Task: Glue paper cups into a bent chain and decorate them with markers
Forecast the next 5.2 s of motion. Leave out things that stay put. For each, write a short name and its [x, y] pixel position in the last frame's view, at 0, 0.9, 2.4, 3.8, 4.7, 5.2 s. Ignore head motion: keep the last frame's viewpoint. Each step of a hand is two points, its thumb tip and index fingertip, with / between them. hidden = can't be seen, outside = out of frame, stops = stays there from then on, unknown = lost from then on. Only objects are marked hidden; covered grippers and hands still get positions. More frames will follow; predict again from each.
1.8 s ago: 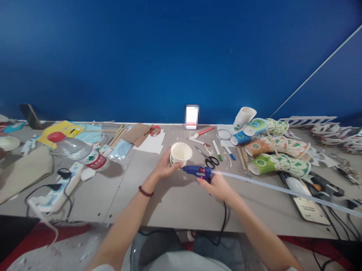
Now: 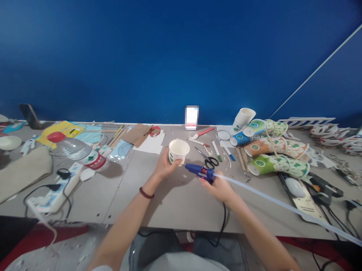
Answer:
blue hot glue gun: [202, 172] [205, 171] [197, 172] [195, 175] stops
pair of nested white paper cups: [178, 152] [184, 160] [164, 145] [171, 148] stops
left hand: [181, 159]/[177, 148] [183, 169]/[183, 152] [175, 156]/[160, 139] [179, 161]/[168, 143] stops
right hand: [200, 179]/[203, 183] [201, 176]/[201, 180] [197, 172]/[202, 189] [194, 178]/[201, 189] stops

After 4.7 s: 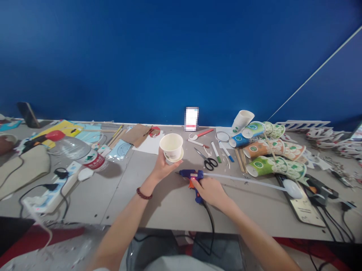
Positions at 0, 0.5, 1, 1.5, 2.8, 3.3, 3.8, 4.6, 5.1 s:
pair of nested white paper cups: [171, 148] [170, 147] [167, 147] [166, 148] [164, 148] [166, 150] [167, 152] [168, 156] [168, 158]
white paper cup with green print: [244, 119] [244, 119] [244, 119] [244, 119] [244, 119] [242, 119] [243, 116] [202, 125] [190, 140]
left hand: [180, 162]/[170, 144] [179, 162]/[169, 143] [168, 148]/[168, 145] [157, 141]/[171, 143] [152, 141]/[170, 142] [157, 143]/[171, 144] [159, 144]/[173, 146] [160, 147]/[176, 150] [160, 147]/[177, 150]
right hand: [193, 179]/[200, 191] [192, 180]/[200, 191] [192, 180]/[202, 193] [192, 180]/[201, 195] [226, 137]/[227, 140] [243, 118]/[244, 118] [243, 114]/[246, 117] [206, 132]/[200, 129] [196, 149]/[190, 146]

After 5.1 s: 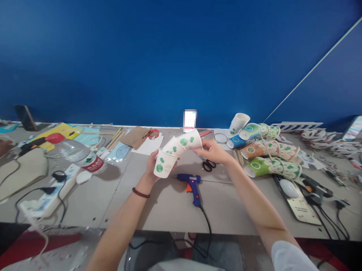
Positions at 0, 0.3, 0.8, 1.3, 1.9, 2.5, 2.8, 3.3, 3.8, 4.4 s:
pair of nested white paper cups: [167, 160] [168, 160] [169, 160] [168, 161] [170, 155] [169, 159] [170, 161] [175, 162] stops
white paper cup with green print: [188, 142] [188, 143] [188, 142] [188, 143] [184, 148] [180, 150] [188, 144] [192, 141] stops
left hand: [159, 149]/[176, 152] [161, 150]/[177, 153] [160, 150]/[176, 152] [158, 153]/[171, 151] [160, 149]/[149, 137] [172, 162]/[166, 142] [161, 147]/[159, 137] [183, 140]/[187, 133] [190, 143]/[189, 137] [177, 131]/[189, 136]
right hand: [194, 151]/[189, 148] [190, 153]/[186, 151] [188, 153]/[186, 149] [190, 154]/[186, 154] [191, 153]/[186, 156] [188, 157]/[184, 163] [191, 154]/[188, 154] [194, 152]/[190, 149] [194, 151]/[189, 148] [194, 152]/[190, 153]

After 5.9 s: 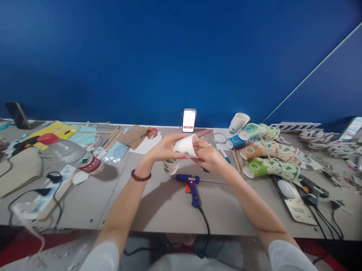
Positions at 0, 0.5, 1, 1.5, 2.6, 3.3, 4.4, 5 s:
blue hot glue gun: [190, 181] [190, 181] [190, 181] [190, 181] [208, 173] [212, 159] [204, 147] [207, 144]
pair of nested white paper cups: [171, 164] [172, 163] [174, 161] [172, 159] [166, 157] [166, 158] [164, 156] [163, 156]
white paper cup with green print: [186, 147] [186, 145] [184, 137] [181, 135] [174, 132] [172, 131] [167, 127] [166, 126]
left hand: [189, 159]/[194, 137] [189, 155]/[191, 137] [186, 142]/[185, 132] [184, 141]/[182, 129] [173, 136]/[175, 128] [171, 133]/[173, 129] [163, 130]/[169, 124] [161, 129]/[168, 124]
right hand: [191, 157]/[188, 160] [192, 156]/[189, 158] [204, 154]/[203, 155] [188, 191]/[199, 202] [203, 186]/[205, 189] [203, 172]/[205, 172] [195, 157]/[194, 158] [207, 148]/[196, 154]

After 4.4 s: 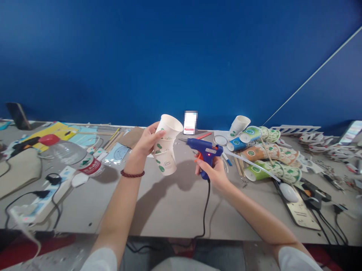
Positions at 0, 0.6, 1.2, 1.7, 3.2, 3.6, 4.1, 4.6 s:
white paper cup with green print: [169, 129] [168, 127] [172, 130] [173, 132] stops
left hand: [165, 132]/[170, 126] [163, 130]/[170, 125] [168, 134]/[174, 126] [168, 136]/[174, 127] stops
right hand: [197, 159]/[195, 160] [209, 150]/[197, 155] [202, 155]/[197, 161] [201, 155]/[197, 163] [202, 154]/[203, 166] stops

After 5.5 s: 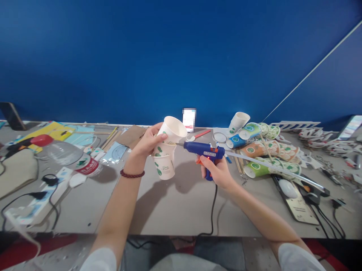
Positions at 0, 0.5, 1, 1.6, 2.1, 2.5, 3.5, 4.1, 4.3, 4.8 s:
blue hot glue gun: [206, 151] [204, 156] [202, 160] [204, 155] [208, 150] [209, 145] [197, 175] [188, 186] [186, 186] [184, 187]
pair of nested white paper cups: [165, 161] [168, 162] [169, 163] [168, 160] [166, 159] [165, 156] [162, 145] [163, 160] [163, 159] [162, 163]
white paper cup with green print: [173, 130] [174, 127] [174, 127] [173, 128] [173, 130] [169, 127] [152, 116] [167, 126] [168, 126] [170, 130]
left hand: [167, 135]/[173, 126] [170, 130]/[177, 125] [170, 130]/[177, 125] [172, 133]/[174, 127] [173, 135]/[173, 126] [170, 130]/[170, 124] [150, 115]/[154, 117] [162, 131]/[170, 123] [163, 132]/[170, 123] [164, 137]/[173, 126]
right hand: [200, 156]/[198, 162] [195, 163]/[198, 164] [195, 164]/[197, 159] [196, 162]/[199, 164] [201, 155]/[201, 162] [205, 149]/[200, 159] [196, 172]/[197, 188] [189, 185]/[195, 202] [189, 186]/[193, 198] [185, 189]/[192, 198]

